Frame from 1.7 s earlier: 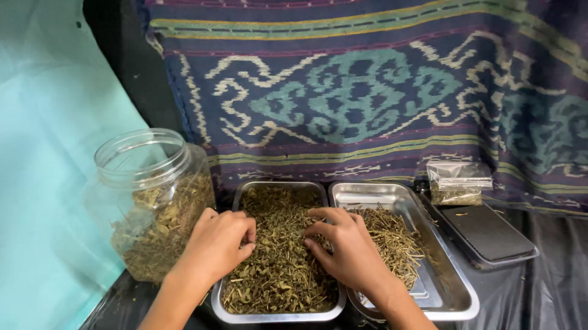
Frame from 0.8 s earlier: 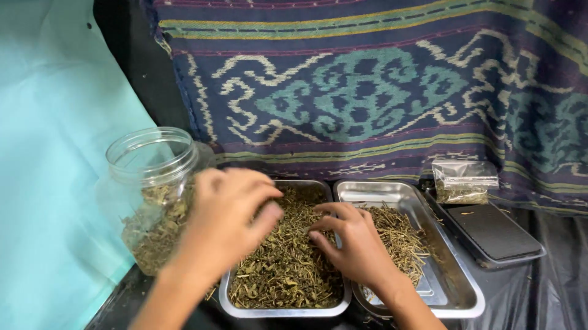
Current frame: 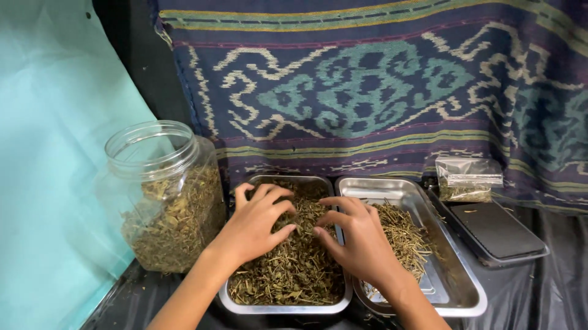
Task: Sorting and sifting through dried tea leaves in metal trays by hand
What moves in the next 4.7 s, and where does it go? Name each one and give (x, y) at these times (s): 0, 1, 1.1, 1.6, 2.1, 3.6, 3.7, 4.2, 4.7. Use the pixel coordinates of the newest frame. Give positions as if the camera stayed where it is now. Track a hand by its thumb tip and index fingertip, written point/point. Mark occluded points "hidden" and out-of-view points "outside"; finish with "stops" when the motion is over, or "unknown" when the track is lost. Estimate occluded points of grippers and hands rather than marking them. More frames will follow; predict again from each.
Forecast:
left hand: (296, 227)/(293, 215) (288, 257)/(285, 255) (288, 253)/(287, 250) (298, 246)/(296, 241) (300, 244)/(302, 227) (285, 227)/(286, 223) (293, 233)/(294, 227) (301, 260)/(301, 255) (304, 247)/(302, 242)
right hand: (315, 232)/(316, 230) (312, 240)/(311, 232) (313, 240)/(312, 233) (302, 254)/(305, 247) (311, 243)/(311, 241) (315, 259)/(314, 252) (316, 257)/(316, 251) (318, 245)/(317, 238) (314, 254)/(311, 244)

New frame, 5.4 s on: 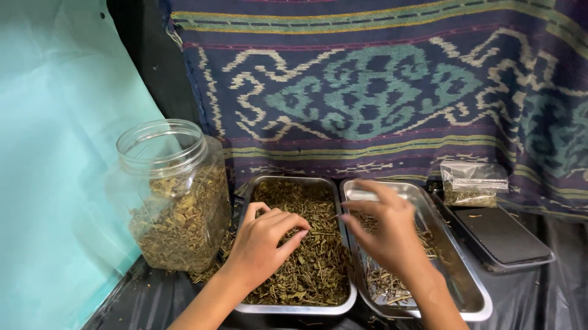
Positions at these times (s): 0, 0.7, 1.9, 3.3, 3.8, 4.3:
left hand: (306, 234)/(307, 228) (288, 222)/(289, 219) (292, 229)/(292, 225) (281, 201)/(285, 197) (184, 139)/(186, 144) (301, 233)/(294, 214)
right hand: (343, 220)/(343, 207) (369, 216)/(372, 213) (316, 251)/(314, 235) (317, 243)/(313, 235) stops

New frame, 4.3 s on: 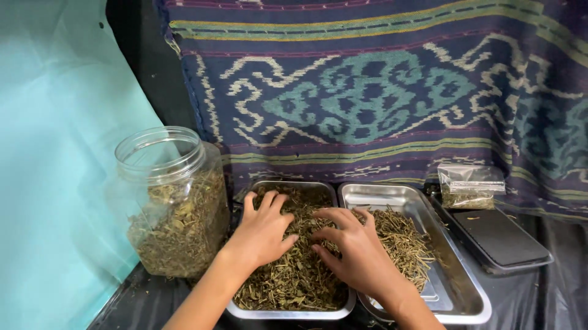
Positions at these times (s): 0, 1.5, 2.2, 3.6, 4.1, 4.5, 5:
left hand: (298, 238)/(291, 219) (302, 254)/(299, 242) (292, 238)/(291, 236) (298, 235)/(297, 231) (300, 234)/(301, 230) (305, 243)/(305, 233) (291, 221)/(296, 214)
right hand: (315, 251)/(313, 242) (325, 275)/(322, 270) (348, 233)/(346, 229) (307, 256)/(308, 245) (311, 246)/(311, 244) (313, 244)/(314, 242) (316, 241)/(314, 235)

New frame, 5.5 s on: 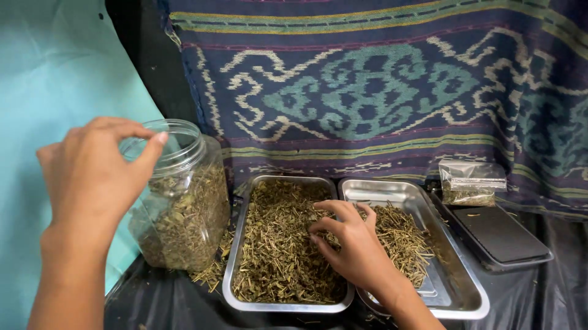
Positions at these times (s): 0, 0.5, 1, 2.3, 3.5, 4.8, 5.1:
left hand: (160, 137)/(153, 141) (273, 265)/(281, 228) (283, 261)/(280, 259) (297, 234)/(293, 228) (299, 232)/(298, 220) (282, 233)/(287, 227) (284, 233)/(287, 233)
right hand: (313, 240)/(312, 235) (313, 239)/(312, 234) (315, 243)/(313, 236) (312, 246)/(312, 236) (322, 234)/(317, 230) (303, 259)/(293, 252) (304, 254)/(307, 251)

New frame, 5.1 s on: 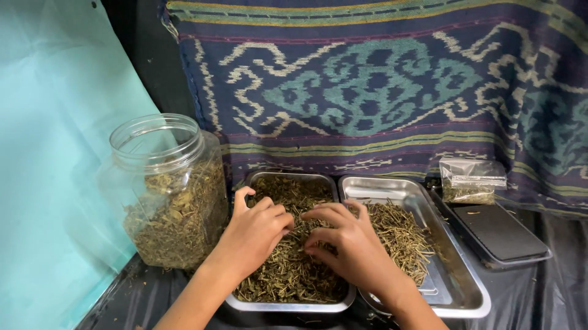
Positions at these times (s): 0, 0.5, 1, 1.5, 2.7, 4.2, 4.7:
thin dried tea stem: (305, 248) (365, 207) hidden hidden hidden hidden hidden
left hand: (285, 232)/(287, 232) (290, 228)/(288, 226) (307, 237)/(309, 227) (296, 228)/(298, 220) (297, 235)/(300, 221) (310, 234)/(309, 227) (306, 234)/(306, 228)
right hand: (305, 253)/(308, 250) (368, 211)/(370, 210) (317, 239)/(317, 236) (343, 252)/(345, 243) (319, 250)/(318, 242) (317, 238)/(315, 233) (319, 238)/(316, 232)

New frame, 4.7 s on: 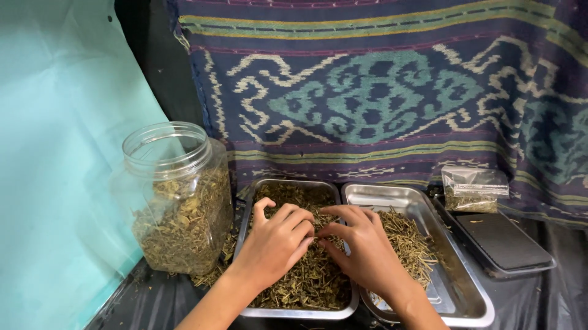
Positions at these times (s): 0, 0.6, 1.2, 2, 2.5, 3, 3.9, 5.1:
small dried tea leaf piece: (314, 237) (304, 222) (303, 217) (184, 120) hidden hidden hidden hidden
left hand: (309, 240)/(310, 234) (298, 224)/(302, 212) (298, 218)/(297, 217) (175, 126)/(173, 124) (222, 140)/(219, 142) (297, 218)/(296, 214) (293, 227)/(294, 221) (298, 232)/(296, 229)
right hand: (323, 244)/(320, 238) (320, 234)/(315, 227) (326, 232)/(321, 224) (324, 240)/(323, 235) (326, 239)/(324, 233) (330, 238)/(326, 232) (331, 243)/(321, 229) (328, 241)/(325, 239)

